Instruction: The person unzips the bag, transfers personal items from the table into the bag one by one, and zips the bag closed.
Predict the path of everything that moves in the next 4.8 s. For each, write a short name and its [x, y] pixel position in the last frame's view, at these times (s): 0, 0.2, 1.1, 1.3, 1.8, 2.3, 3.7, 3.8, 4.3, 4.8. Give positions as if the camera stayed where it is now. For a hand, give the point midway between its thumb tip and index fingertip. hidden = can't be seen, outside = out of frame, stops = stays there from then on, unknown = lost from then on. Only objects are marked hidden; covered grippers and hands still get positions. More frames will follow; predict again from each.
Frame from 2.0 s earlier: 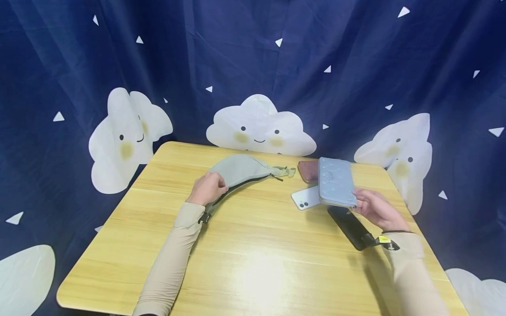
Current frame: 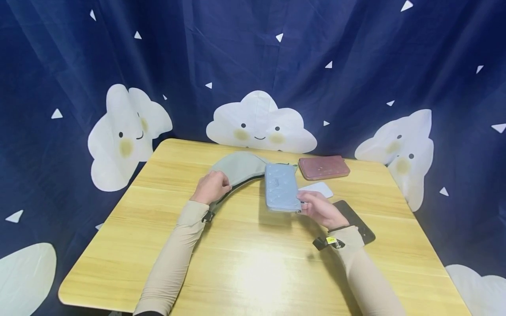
light blue wallet: [281, 187] [278, 189] [266, 204] [263, 205] [260, 205] [257, 199] [252, 190] stops
right hand: [297, 198] [293, 200] [281, 212] [278, 213] [273, 214] [271, 209] [259, 199] stops

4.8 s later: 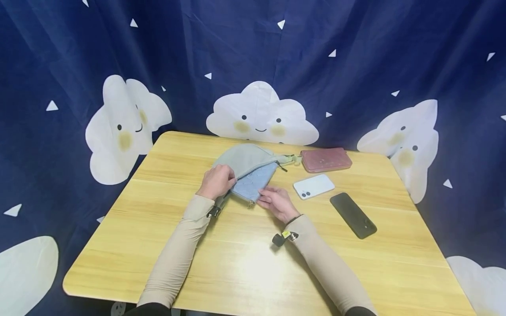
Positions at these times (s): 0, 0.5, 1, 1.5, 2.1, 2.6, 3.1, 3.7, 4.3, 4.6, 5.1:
left hand: [233, 182] [232, 183] [232, 182] [231, 182] [236, 178] [248, 169] [251, 169] [240, 179] stops
right hand: [260, 190] [259, 188] [263, 183] [258, 180] [257, 182] [258, 183] [256, 181] [253, 179] [251, 180] [248, 179] [247, 178]

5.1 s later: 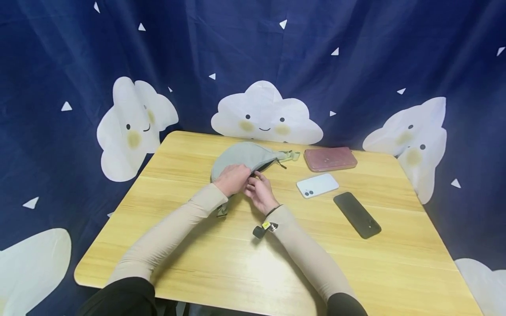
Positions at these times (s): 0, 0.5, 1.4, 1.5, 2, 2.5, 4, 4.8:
maroon wallet: [330, 159] [330, 159] [330, 159] [330, 159] [330, 159] [330, 159] [330, 159] [319, 156]
left hand: [244, 180] [244, 180] [236, 180] [234, 178] [233, 177] stops
right hand: [250, 176] [250, 175] [263, 177] [270, 177] [303, 163] [335, 156] unknown

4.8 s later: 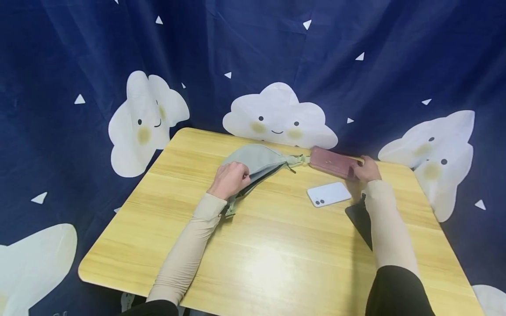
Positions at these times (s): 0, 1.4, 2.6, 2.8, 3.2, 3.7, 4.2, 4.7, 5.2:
maroon wallet: [333, 163] [334, 170] [336, 177] [338, 177] [340, 180] [342, 182] stops
right hand: [359, 160] [357, 169] [346, 177] [348, 177] [351, 179] [357, 182] [355, 187] stops

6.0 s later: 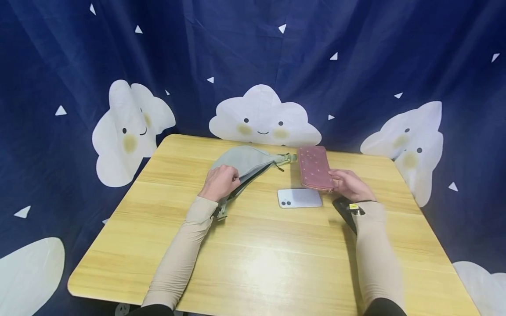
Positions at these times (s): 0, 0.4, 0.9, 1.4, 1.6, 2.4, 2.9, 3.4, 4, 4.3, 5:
maroon wallet: [314, 169] [307, 169] [300, 168] [287, 177] [285, 179] [273, 191] [269, 188] [266, 183] [259, 179] stops
right hand: [328, 173] [320, 175] [313, 174] [301, 181] [298, 184] [286, 194] [282, 192] [279, 189] [270, 185] [265, 184] [261, 181]

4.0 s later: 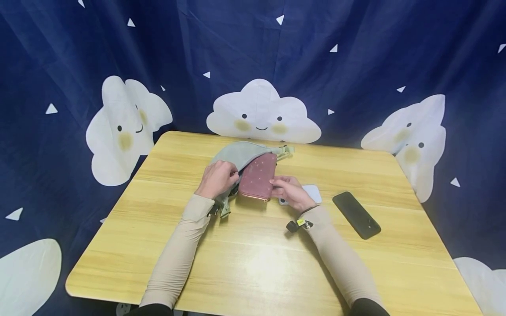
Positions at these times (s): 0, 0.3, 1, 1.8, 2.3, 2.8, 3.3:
left hand: [233, 177] [234, 177] [233, 177] [236, 175] [240, 168] [240, 169] [246, 158]
right hand: [268, 182] [263, 182] [259, 178] [260, 178] [263, 173] stops

